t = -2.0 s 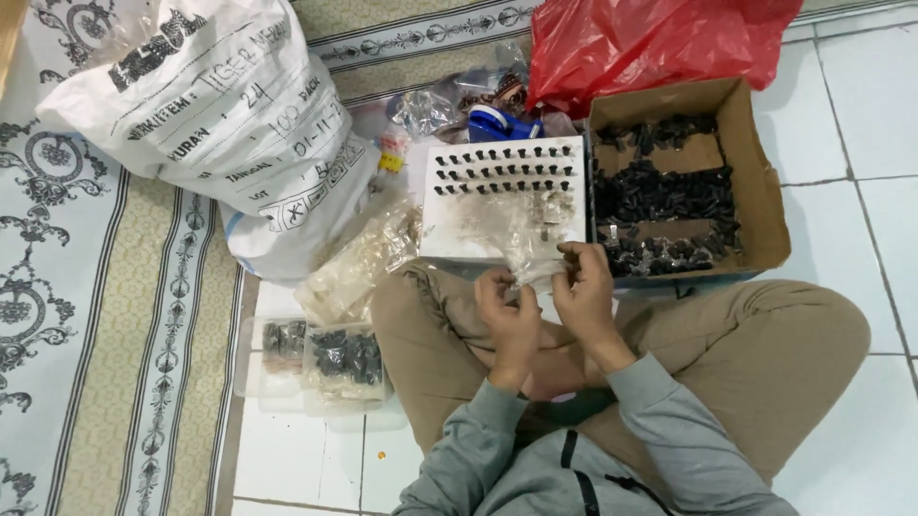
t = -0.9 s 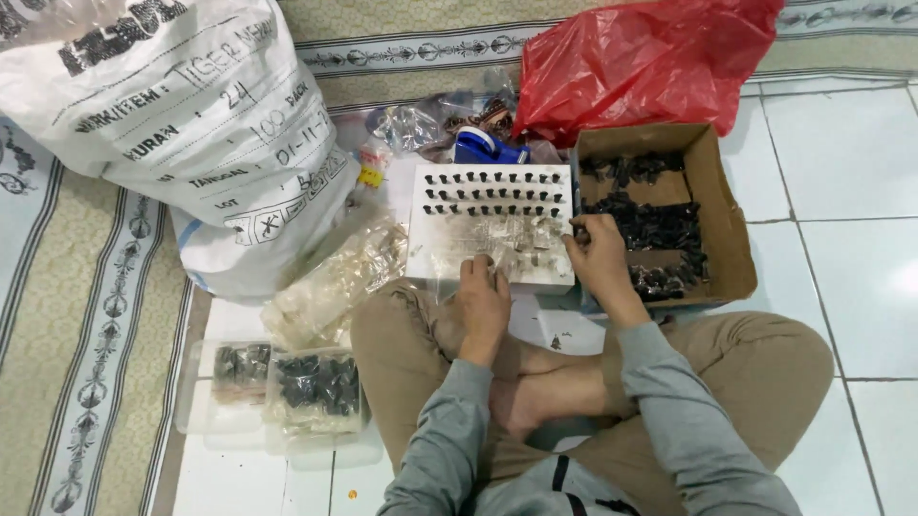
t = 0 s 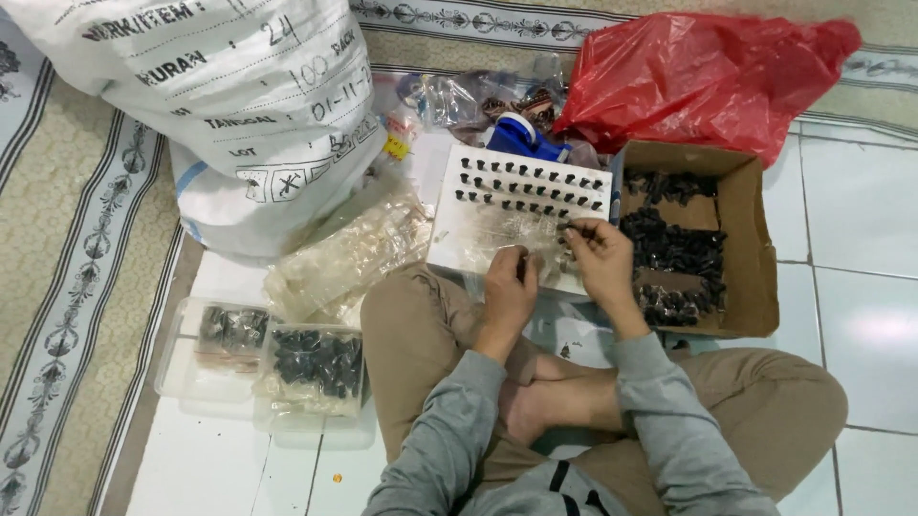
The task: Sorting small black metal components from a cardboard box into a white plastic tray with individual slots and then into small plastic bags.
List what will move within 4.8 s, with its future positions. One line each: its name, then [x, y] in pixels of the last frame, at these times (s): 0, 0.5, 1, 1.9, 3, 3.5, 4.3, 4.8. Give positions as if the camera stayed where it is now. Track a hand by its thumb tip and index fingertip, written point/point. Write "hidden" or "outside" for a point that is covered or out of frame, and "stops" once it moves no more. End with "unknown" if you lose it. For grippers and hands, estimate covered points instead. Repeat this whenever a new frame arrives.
small clear plastic bag: [516, 245] [532, 238] [524, 229] [538, 231] [524, 227] stops
left hand: [531, 255]/[527, 253] [536, 251]/[538, 252] [540, 250]/[541, 250] [540, 240]/[541, 241] [518, 234]/[521, 235] [520, 231]/[523, 231] [502, 226]/[508, 225] [514, 228]/[518, 229]
right hand: [567, 233]/[569, 224] [549, 254]/[543, 246] [600, 205]/[609, 188] [553, 244]/[552, 234] [566, 206]/[567, 198] [533, 238]/[529, 232] [585, 203]/[589, 187] [573, 189]/[573, 179]

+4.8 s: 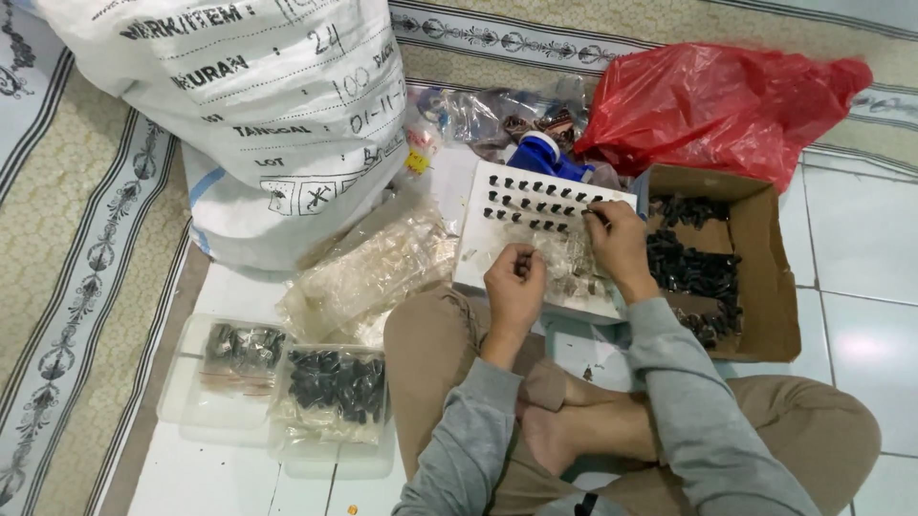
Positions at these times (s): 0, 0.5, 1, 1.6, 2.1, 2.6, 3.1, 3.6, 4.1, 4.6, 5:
small clear plastic bag: [542, 252] [544, 255] [539, 254] [538, 249] [537, 251] [530, 251] [539, 254] [538, 255] [514, 245] [524, 252] [521, 248]
left hand: [535, 256]/[538, 257] [538, 260]/[541, 261] [519, 257]/[522, 256] [519, 249]/[523, 247] [525, 254]/[530, 250] [522, 260]/[518, 253] [525, 256]/[521, 249] [522, 248]/[521, 244] [492, 245]/[496, 242] [505, 254]/[508, 248] [502, 247]/[504, 243]
right hand: [588, 217]/[588, 208] [550, 273]/[541, 263] [571, 242]/[575, 233] [564, 232]/[565, 223] [542, 268]/[538, 259] [540, 264]/[547, 247] [560, 220]/[561, 201] [551, 248]/[549, 238] [561, 229]/[559, 218] [533, 226]/[542, 204] [555, 222]/[555, 213]

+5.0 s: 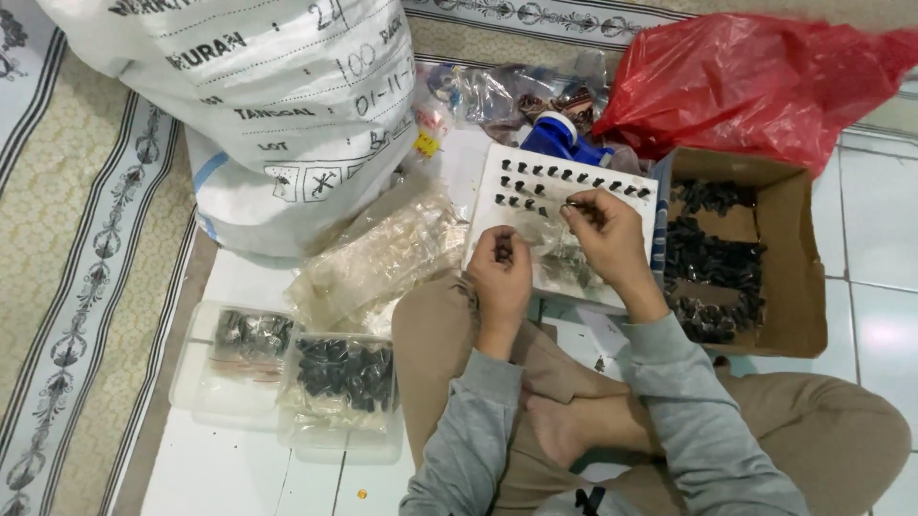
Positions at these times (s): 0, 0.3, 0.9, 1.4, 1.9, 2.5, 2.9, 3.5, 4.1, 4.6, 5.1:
small clear plastic bag: [534, 241] [520, 240] [533, 239] [539, 243] [527, 237] [531, 244] [519, 233] [509, 233] [525, 236] [495, 230] [510, 224]
left hand: [513, 239]/[515, 235] [498, 246]/[498, 242] [513, 243]/[514, 237] [524, 242]/[527, 239] [507, 241]/[506, 234] [512, 241]/[514, 234] [495, 238]/[495, 231] [487, 239]/[487, 234] [517, 230]/[517, 225] [473, 238]/[471, 232] [488, 230]/[488, 225]
right hand: [569, 213]/[570, 203] [550, 231]/[554, 219] [569, 219]/[571, 209] [551, 242]/[554, 223] [532, 219]/[538, 181] [539, 240]/[544, 225] [558, 219]/[558, 204] [515, 206]/[519, 191] [531, 230]/[531, 211] [524, 202]/[525, 169] [535, 190]/[537, 177]

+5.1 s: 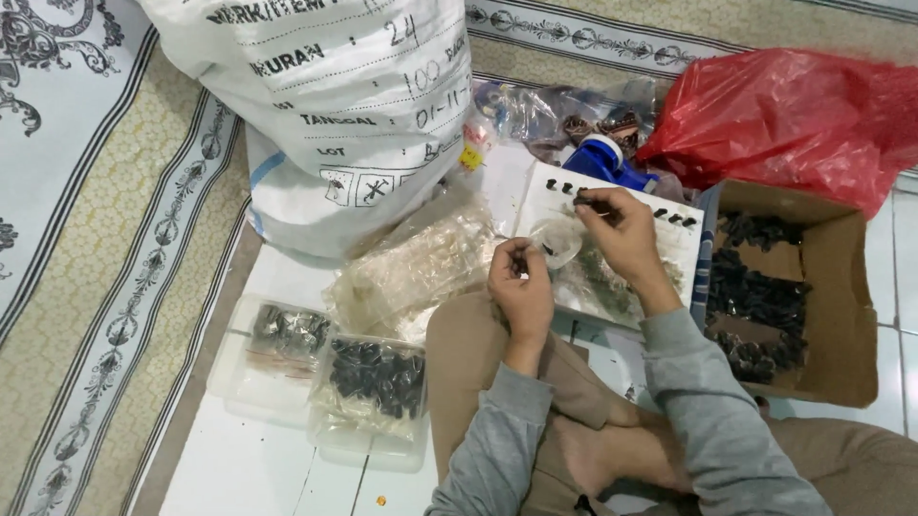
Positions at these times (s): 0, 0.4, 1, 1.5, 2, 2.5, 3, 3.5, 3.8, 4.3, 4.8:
small clear plastic bag: [554, 244] [556, 255] [588, 241] [603, 240] [606, 242] [592, 246] [592, 241] [595, 244] [602, 246] [604, 245] [595, 244]
pair of small black components: [650, 211] [650, 211] [650, 211] [650, 211] [650, 211] [650, 211] [650, 211] [650, 211] [650, 211] [681, 216] [637, 259]
pair of small black components: [683, 221] [683, 221] [683, 221] [677, 216] [666, 253] [635, 261] hidden hidden hidden hidden hidden
left hand: [531, 248]/[531, 243] [541, 253]/[541, 246] [577, 258]/[578, 241] [639, 265]/[621, 257] [633, 256]/[627, 248] [630, 273]/[634, 253] [625, 272]/[615, 252] [626, 271]/[622, 251] [631, 268]/[623, 252] [627, 262]/[623, 246] [624, 260]/[625, 249]
right hand: [579, 211]/[582, 197] [569, 258]/[561, 237] [604, 241]/[600, 221] [676, 225]/[685, 203] [658, 263]/[660, 250] [623, 268]/[625, 251] [629, 254]/[636, 252] [622, 264]/[632, 246] [665, 231]/[680, 217] [673, 225]/[679, 215] [633, 268]/[634, 250]

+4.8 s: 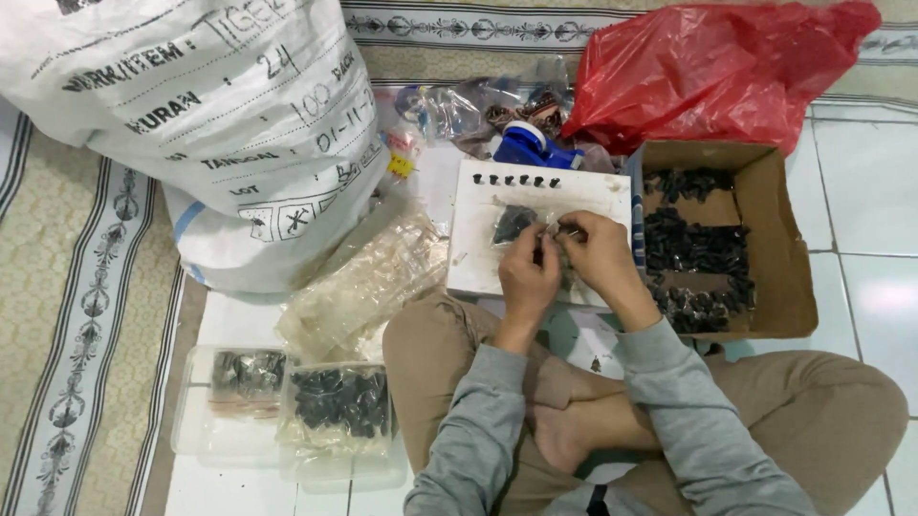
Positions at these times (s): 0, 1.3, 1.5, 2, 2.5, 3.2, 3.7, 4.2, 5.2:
pair of small black components: [516, 179] [516, 179] [516, 179] [516, 179] [516, 179] [562, 185] [558, 230] hidden hidden
pair of small black components: [548, 182] [547, 176] [572, 175] [558, 225] hidden hidden hidden hidden hidden
right hand: [564, 241]/[562, 224] [544, 186]/[542, 175] [573, 187]/[577, 174] [562, 236]/[557, 218] [546, 191]/[549, 174] [563, 200]/[565, 183] [559, 241]/[560, 217] [490, 186]/[480, 160] [567, 241]/[563, 232]

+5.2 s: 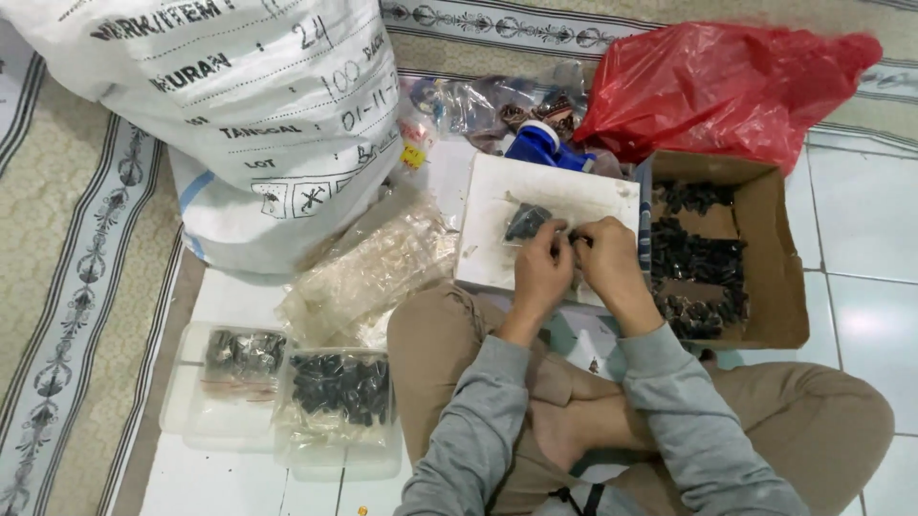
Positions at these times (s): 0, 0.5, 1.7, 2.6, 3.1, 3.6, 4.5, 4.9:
small clear plastic bag: [532, 225] [536, 228] [577, 235] [578, 219] [584, 226] [588, 226] [576, 248] [574, 250]
left hand: [564, 243]/[565, 226] [568, 256]/[574, 241] [586, 279]/[562, 248] [592, 226]/[584, 192] [587, 220]/[559, 203] [588, 259]/[589, 229] [572, 286]/[586, 266] [572, 262]/[536, 245]
right hand: [579, 243]/[576, 234] [581, 248]/[592, 216] [591, 275]/[585, 250] [612, 270]/[604, 244] [602, 274]/[603, 242] [591, 279]/[585, 253] [583, 282]/[582, 270] [594, 286]/[589, 262]

